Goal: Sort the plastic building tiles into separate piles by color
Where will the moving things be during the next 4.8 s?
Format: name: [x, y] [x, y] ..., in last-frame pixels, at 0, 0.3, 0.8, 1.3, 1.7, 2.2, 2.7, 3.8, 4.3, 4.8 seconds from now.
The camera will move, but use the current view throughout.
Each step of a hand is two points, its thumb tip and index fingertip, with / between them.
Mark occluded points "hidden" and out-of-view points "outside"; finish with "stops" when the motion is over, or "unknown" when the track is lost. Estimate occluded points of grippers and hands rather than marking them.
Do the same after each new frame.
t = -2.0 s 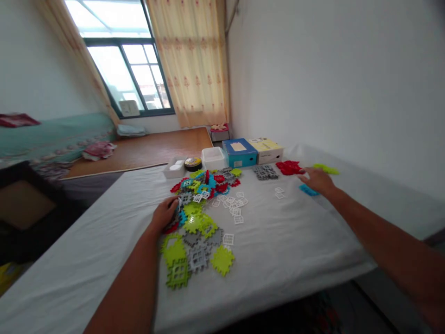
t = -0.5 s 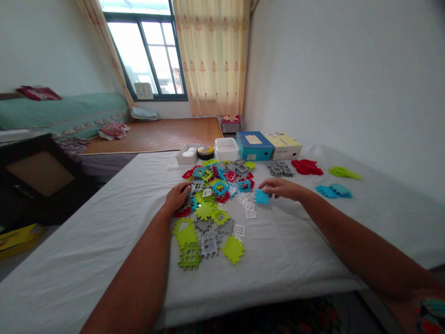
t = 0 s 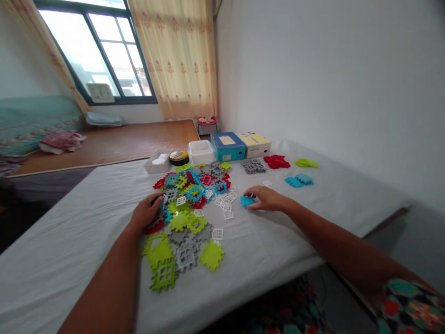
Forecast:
solid blue tile: [247, 200] [298, 192] [300, 191] stops
blue frame tile: [221, 186] [221, 186] [221, 186] [221, 189] [229, 208] [290, 183] [293, 182] [293, 182] [293, 182] hidden
blue frame tile: hidden hidden hidden hidden hidden hidden hidden [211, 198] [216, 203] [292, 179]
right hand: [248, 209]/[245, 199] [293, 195]/[296, 190] [271, 189]/[274, 187] [220, 189]/[217, 186] [232, 215]/[226, 202] [286, 191]/[289, 186] [253, 196]/[251, 192] [213, 187]/[212, 190] [216, 212]/[213, 199] [292, 184]/[292, 180]

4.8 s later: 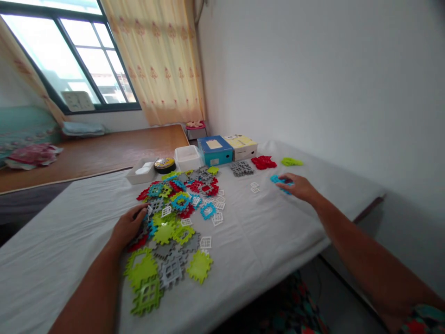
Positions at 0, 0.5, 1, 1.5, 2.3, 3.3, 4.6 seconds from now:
blue frame tile: [277, 179] [289, 180] [300, 189] [300, 189] [300, 189] hidden hidden
blue frame tile: [208, 211] [208, 211] [209, 211] [243, 193] hidden hidden hidden
blue frame tile: [180, 201] [180, 201] [180, 201] [180, 201] [180, 201] [254, 188] hidden
right hand: [278, 184]/[278, 180] [279, 180]/[277, 178] [212, 218]/[204, 209] [244, 199]/[244, 190] [230, 205]/[226, 200] [253, 188]/[253, 187] [200, 212]/[187, 199]

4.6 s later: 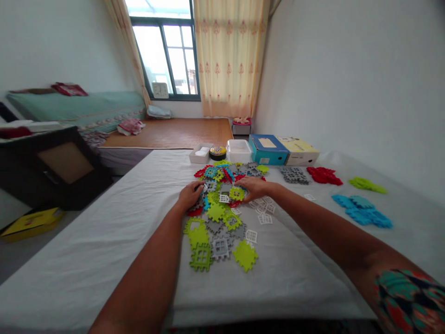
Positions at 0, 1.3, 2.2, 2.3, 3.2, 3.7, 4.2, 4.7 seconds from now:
lime green window tile: [237, 194] [241, 204] stops
blue frame tile: hidden [261, 195] [327, 202] [354, 205] hidden hidden hidden hidden
blue tile: hidden [266, 201] [266, 201] [266, 201] [261, 200] [344, 186] hidden hidden
right hand: [244, 202]/[234, 187] [268, 208]/[258, 191] [322, 208]/[323, 199] [343, 209]/[346, 202] [260, 208]/[257, 199] [335, 188]/[339, 189] [266, 194]/[262, 189] [237, 194]/[231, 181]

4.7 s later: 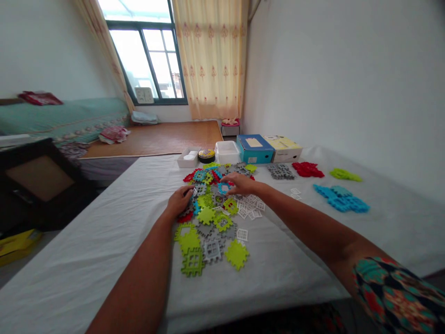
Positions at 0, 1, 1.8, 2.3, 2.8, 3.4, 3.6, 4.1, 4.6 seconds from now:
blue frame tile: [225, 187] [334, 189] hidden hidden hidden hidden hidden hidden hidden
blue tile: [218, 174] [218, 174] [219, 178] [251, 174] [339, 185] hidden hidden hidden hidden
red frame tile: hidden hidden hidden hidden hidden hidden hidden [226, 182] [284, 204]
left hand: [193, 191]/[195, 187] [192, 190]/[194, 187] [193, 192]/[197, 188] [193, 191]/[196, 188] [192, 190]/[193, 187] [193, 189]/[195, 187] [188, 183]/[194, 184] stops
right hand: [227, 195]/[220, 183] [325, 188]/[326, 184] [225, 184]/[216, 176] [246, 177]/[242, 177] [328, 183]/[336, 184] [263, 185]/[262, 181] [226, 191]/[224, 182] [225, 188]/[218, 182] [286, 196]/[282, 194]

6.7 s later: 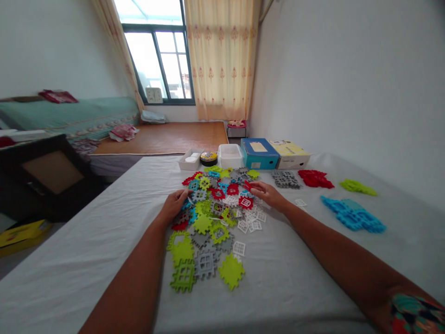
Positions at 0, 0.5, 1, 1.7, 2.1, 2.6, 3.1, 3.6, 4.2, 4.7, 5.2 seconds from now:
red tile: [252, 186] [254, 184] [273, 174] hidden hidden hidden hidden hidden hidden hidden hidden
red tile: hidden [246, 193] [246, 193] [246, 193] [247, 190] [312, 166] [313, 174] hidden hidden hidden hidden
red frame tile: [245, 201] [245, 201] [245, 201] [245, 201] [245, 201] [245, 201] [245, 201] [245, 201] [250, 189] [296, 166] hidden
left hand: [191, 190]/[193, 193] [189, 190]/[193, 189] [182, 190]/[184, 191] [184, 191]/[186, 192] [185, 192]/[187, 194] [186, 193]/[187, 194] stops
right hand: [251, 189]/[248, 184] [254, 191]/[255, 180] [274, 181]/[274, 172] [281, 177]/[279, 174] [251, 193]/[248, 191] [319, 163]/[319, 161] [334, 178]/[332, 180] [262, 188]/[258, 184] [257, 197]/[244, 190] [293, 168]/[299, 167] [270, 178]/[267, 173]

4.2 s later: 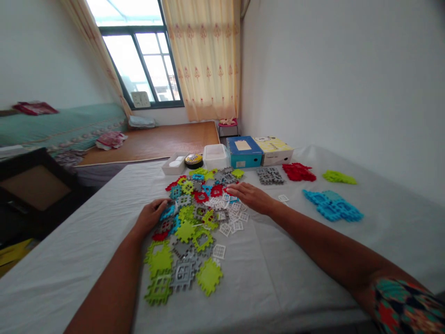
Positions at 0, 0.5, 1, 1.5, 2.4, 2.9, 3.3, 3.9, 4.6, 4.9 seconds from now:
red frame tile: [230, 191] [279, 163] hidden hidden hidden hidden hidden hidden hidden hidden
blue square tile: hidden [231, 198] [231, 198] [231, 198] [233, 198] [234, 198] [236, 185] [296, 163] [328, 199] hidden
right hand: [238, 199]/[224, 193] [276, 166]/[282, 164] [253, 178]/[250, 173] [238, 202]/[230, 193] [238, 205]/[233, 196] [238, 205]/[233, 193] [242, 191]/[236, 180] [294, 165]/[302, 160] [322, 194]/[329, 186] [244, 221]/[236, 210]

